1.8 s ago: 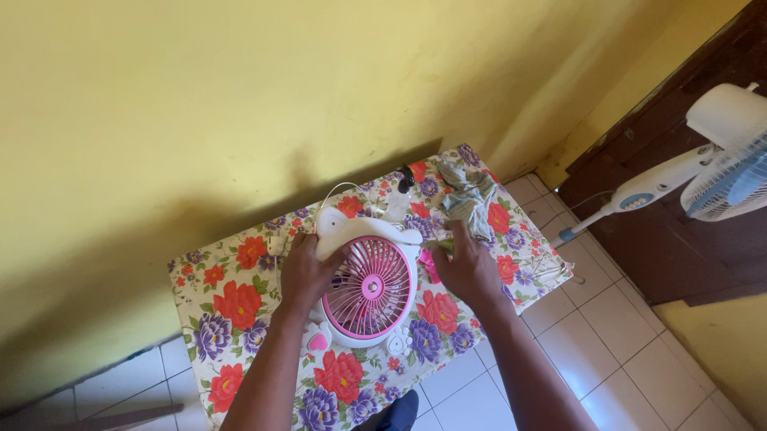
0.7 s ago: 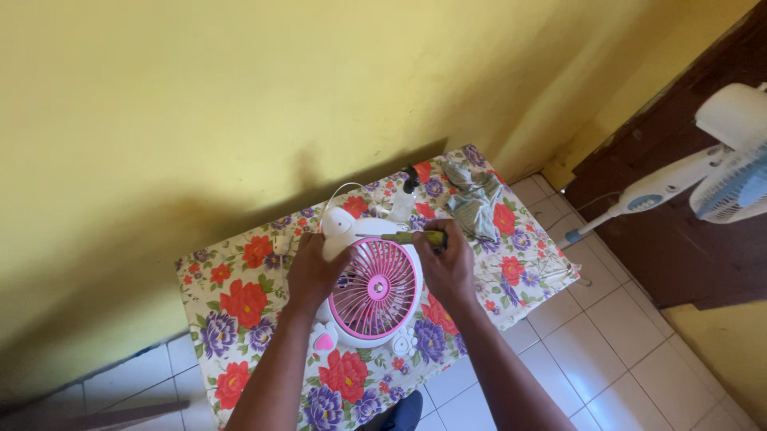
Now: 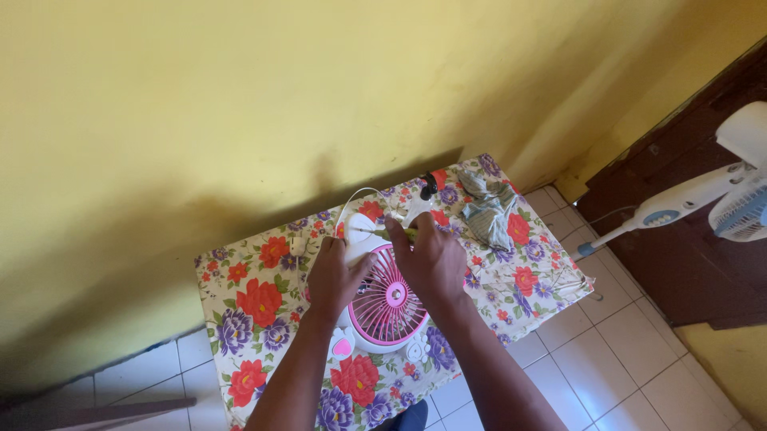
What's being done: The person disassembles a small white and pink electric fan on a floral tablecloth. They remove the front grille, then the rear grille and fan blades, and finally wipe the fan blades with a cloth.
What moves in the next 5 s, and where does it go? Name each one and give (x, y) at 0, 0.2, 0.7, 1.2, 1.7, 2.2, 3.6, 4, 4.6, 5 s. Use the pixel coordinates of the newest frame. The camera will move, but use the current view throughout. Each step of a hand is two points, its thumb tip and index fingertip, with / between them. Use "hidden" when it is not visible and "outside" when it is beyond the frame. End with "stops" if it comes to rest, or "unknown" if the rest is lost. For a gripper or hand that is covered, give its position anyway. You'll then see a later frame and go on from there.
green-handled screwdriver: (398, 232) (392, 234) (384, 233) (387, 236) (384, 234) (375, 231) (383, 237) (420, 226) (470, 260) (480, 280)
left hand: (373, 256)/(345, 252) (373, 257)/(345, 252) (374, 258)/(345, 250) (372, 257)/(343, 253) (371, 256)/(343, 254) (370, 255)/(343, 252) (372, 255)/(344, 253) (370, 256)/(342, 253) (347, 247)/(331, 255) (340, 247)/(328, 261)
right hand: (391, 223)/(414, 234) (386, 228)/(403, 225) (385, 231)/(400, 224) (387, 229)/(407, 222) (395, 222)/(411, 227) (380, 223)/(394, 214) (384, 235)/(400, 231) (422, 229)/(429, 222) (475, 278)/(472, 279) (477, 293)/(484, 296)

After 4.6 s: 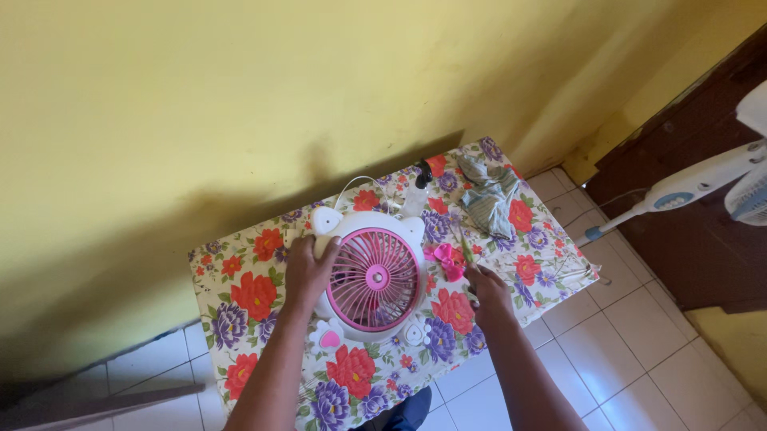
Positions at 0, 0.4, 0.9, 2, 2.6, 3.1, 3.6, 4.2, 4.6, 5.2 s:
small white and pink electric fan: (372, 278) (368, 277) (364, 273) (345, 268) (347, 272) (347, 274) (348, 269) (345, 270) (350, 271) (356, 270)
green-handled screwdriver: (466, 249) (478, 269) (469, 273) stops
left hand: (337, 239)/(322, 247) (330, 239)/(320, 253) (324, 242)/(309, 251) (419, 243)/(422, 224) (424, 242)/(421, 232) (424, 245)/(423, 229) (430, 247)/(431, 229) (308, 246)/(293, 254) (307, 252)/(295, 257) (307, 253)/(297, 253)
right hand: (472, 268)/(470, 268) (476, 282)/(483, 284) (454, 267)/(465, 260) (421, 252)/(412, 241) (419, 250)/(411, 241) (422, 248)/(414, 241) (414, 262)/(414, 253) (411, 263)/(410, 260) (408, 265)/(419, 251) (426, 249)/(417, 244)

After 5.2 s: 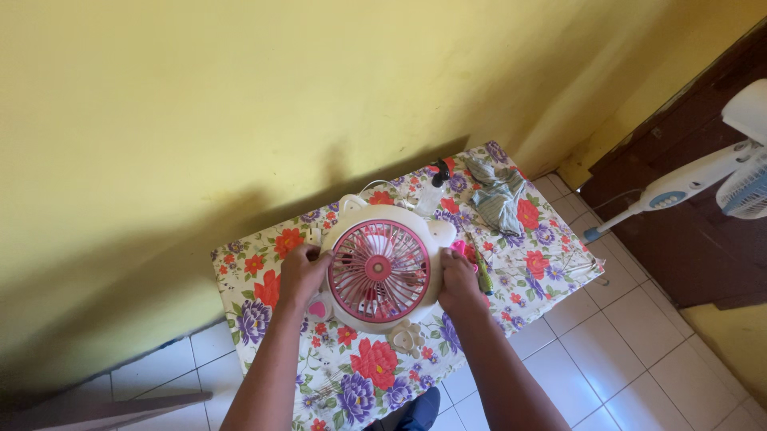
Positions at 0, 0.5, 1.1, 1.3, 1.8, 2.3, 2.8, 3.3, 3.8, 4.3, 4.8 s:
small white and pink electric fan: (379, 269) (383, 275) (380, 279) (384, 277) (363, 272) (365, 272) (359, 263) (360, 252) (369, 238) (379, 252) (386, 265)
left hand: (332, 252)/(321, 253) (332, 264)/(327, 271) (330, 269)/(320, 275) (325, 267)/(317, 267) (334, 266)/(330, 242) (362, 346)/(362, 261) (378, 311)/(382, 260) (377, 295)/(378, 247) (361, 249)/(356, 244) (329, 263)/(343, 253) (342, 284)/(356, 276)
right hand: (445, 248)/(436, 244) (452, 246)/(439, 247) (435, 255)/(433, 254) (439, 257)/(442, 249) (428, 250)/(420, 255) (414, 253)/(413, 262) (411, 243)/(409, 252) (429, 249)/(421, 252) (433, 253)/(404, 266) (431, 249)/(423, 254) (429, 254)/(438, 257)

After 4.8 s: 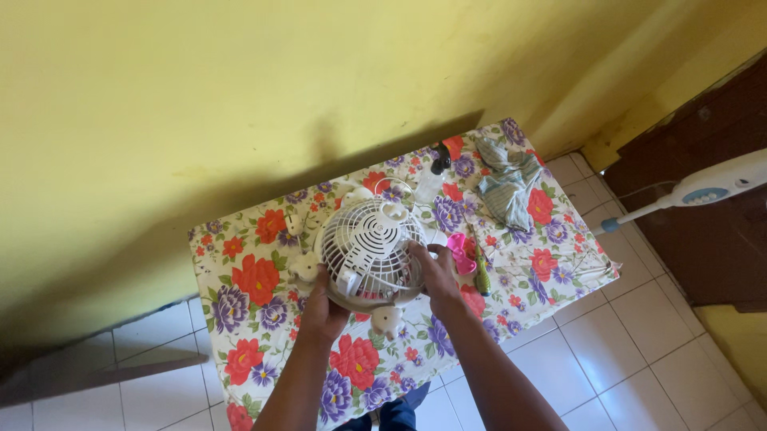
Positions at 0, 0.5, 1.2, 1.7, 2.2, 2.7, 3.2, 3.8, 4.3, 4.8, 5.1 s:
green-handled screwdriver: (481, 269) (475, 244) (491, 252) (428, 300) (419, 295) (427, 296) (428, 300) (428, 298) hidden hidden hidden
left hand: (321, 268)/(339, 260) (318, 265)/(336, 275) (332, 253)/(294, 258) (373, 281)/(370, 234) (375, 279)/(361, 233) (382, 280)/(368, 237) unknown
right hand: (414, 245)/(426, 246) (447, 252)/(459, 252) (492, 264)/(500, 263) (439, 293)/(442, 283) (417, 294)/(430, 282) (425, 293)/(438, 282) (430, 294)/(441, 287) (426, 293)/(438, 284) (396, 297)/(418, 291) (421, 305)/(400, 293) (398, 288)/(422, 291)

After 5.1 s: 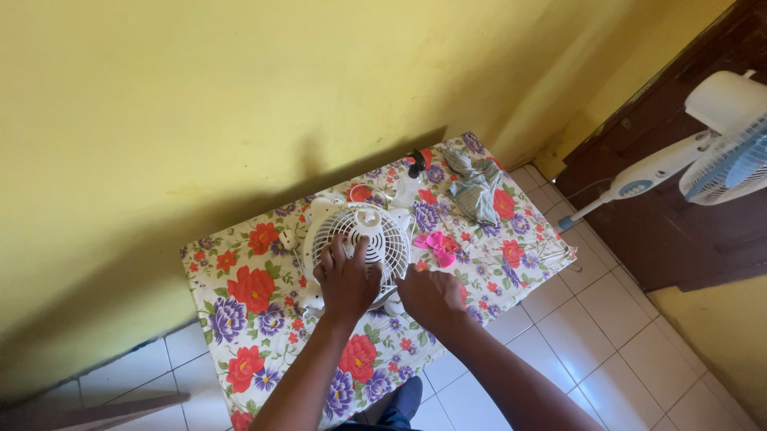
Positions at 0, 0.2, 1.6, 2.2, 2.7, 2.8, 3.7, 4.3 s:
left hand: (379, 270)/(365, 241) (378, 266)/(364, 237) (377, 265)/(355, 226) stops
right hand: (395, 284)/(417, 285) (397, 293)/(400, 279) (395, 289)/(417, 279) (395, 284)/(414, 278) (412, 300)/(394, 283) (392, 297)/(411, 275) (392, 302)/(401, 274) (411, 295)/(401, 280)

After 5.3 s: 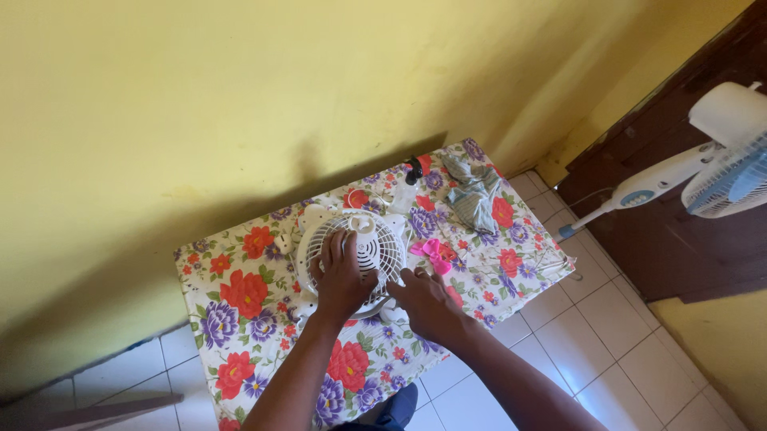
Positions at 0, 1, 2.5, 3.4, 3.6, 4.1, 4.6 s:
right hand: (399, 301)/(388, 287) (406, 305)/(393, 284) (393, 301)/(401, 289) (395, 298)/(421, 297) (401, 297)/(400, 290) (396, 301)/(392, 288) (406, 302)/(389, 292)

